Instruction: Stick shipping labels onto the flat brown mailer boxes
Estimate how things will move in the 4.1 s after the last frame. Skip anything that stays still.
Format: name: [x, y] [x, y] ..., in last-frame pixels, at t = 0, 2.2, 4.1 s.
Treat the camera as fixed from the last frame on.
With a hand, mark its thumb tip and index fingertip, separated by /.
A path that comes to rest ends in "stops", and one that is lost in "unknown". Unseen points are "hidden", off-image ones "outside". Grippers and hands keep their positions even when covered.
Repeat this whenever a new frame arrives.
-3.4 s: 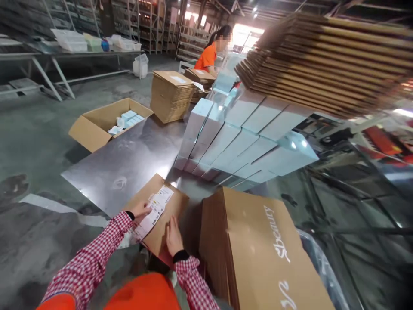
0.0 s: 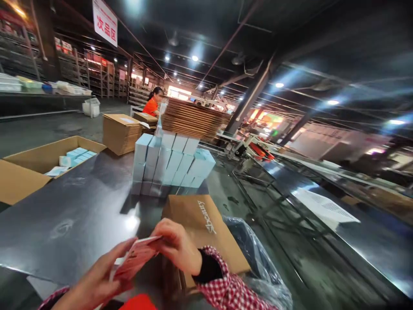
strip of shipping labels: [134, 258] outside outside
flat brown mailer box: [206, 231] [207, 243] [135, 301]
right hand: [149, 244]/[149, 243] [234, 233]/[225, 220] unknown

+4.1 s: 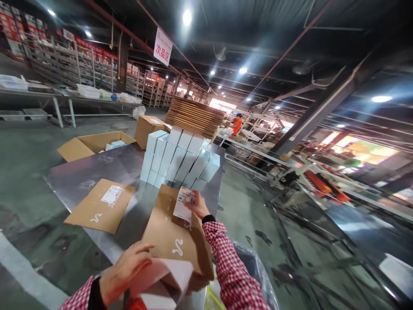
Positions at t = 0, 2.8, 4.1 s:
strip of shipping labels: [161, 280] [131, 273] [177, 266]
flat brown mailer box: hidden [187, 217] [208, 225]
left hand: [148, 261]/[151, 264] [133, 247]/[137, 256] [178, 251]/[177, 236]

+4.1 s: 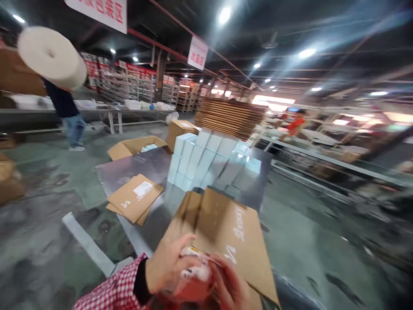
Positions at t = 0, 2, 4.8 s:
strip of shipping labels: [192, 276] [158, 249] [126, 250]
flat brown mailer box: [234, 239] hidden [113, 196]
flat brown mailer box: hidden [205, 252] [155, 194]
left hand: [195, 260]/[196, 243] [142, 232]/[150, 236] [120, 214]/[127, 217]

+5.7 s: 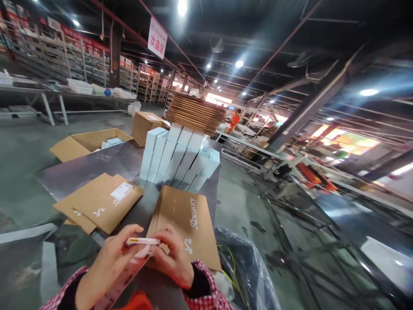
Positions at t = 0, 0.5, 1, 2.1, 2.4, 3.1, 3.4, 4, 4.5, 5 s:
strip of shipping labels: [129, 267] [156, 258] [182, 277] [164, 247] [136, 249] [142, 257] [157, 260] [174, 273] [175, 268] [148, 240]
flat brown mailer box: [186, 226] [186, 226] [186, 226] [180, 223] [129, 195] [97, 193] stops
flat brown mailer box: hidden hidden hidden hidden [181, 232] [181, 232] [181, 232] [181, 232] [180, 232] [154, 198]
white shipping label: [142, 245] [167, 233] hidden [182, 194] [139, 183] [110, 185] stops
white shipping label: hidden hidden hidden [170, 233] [153, 223] [147, 242] [185, 219] [184, 208] [183, 210] [163, 181]
left hand: [141, 243]/[142, 232] [157, 237]/[160, 231] [169, 261]/[171, 260] [145, 239]/[145, 252] [120, 239]/[128, 244] [146, 239]/[148, 235] [154, 243]/[156, 247] [160, 260]/[163, 263] [159, 259]/[161, 262] [129, 240]/[136, 238]
right hand: [151, 247]/[147, 241] [191, 220]/[186, 222] unknown

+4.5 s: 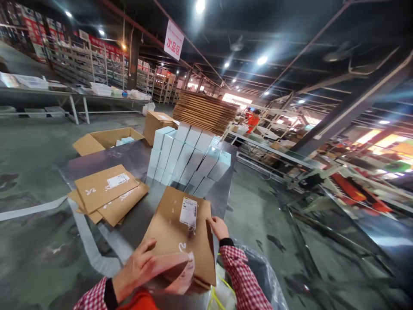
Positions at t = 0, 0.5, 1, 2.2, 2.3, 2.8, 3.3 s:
strip of shipping labels: [171, 271] [143, 237] [115, 240] [152, 271] [152, 274] [150, 272] [121, 245]
flat brown mailer box: [181, 234] [157, 196] [110, 193] stops
white shipping label: [188, 212] [169, 181] [124, 188] stops
white shipping label: hidden [154, 219] [127, 220] [187, 213] [185, 213] [188, 214] hidden
left hand: [155, 258]/[157, 262] [124, 234]/[133, 234] [109, 231]/[117, 221] [152, 256]/[154, 261] [152, 256]/[154, 261] [147, 256]/[145, 266] [107, 236]/[119, 236]
right hand: [208, 214]/[209, 219] [187, 184]/[188, 185] [137, 211]/[141, 209] [184, 210]/[191, 198] [181, 210]/[187, 198] [207, 227]/[206, 229] unknown

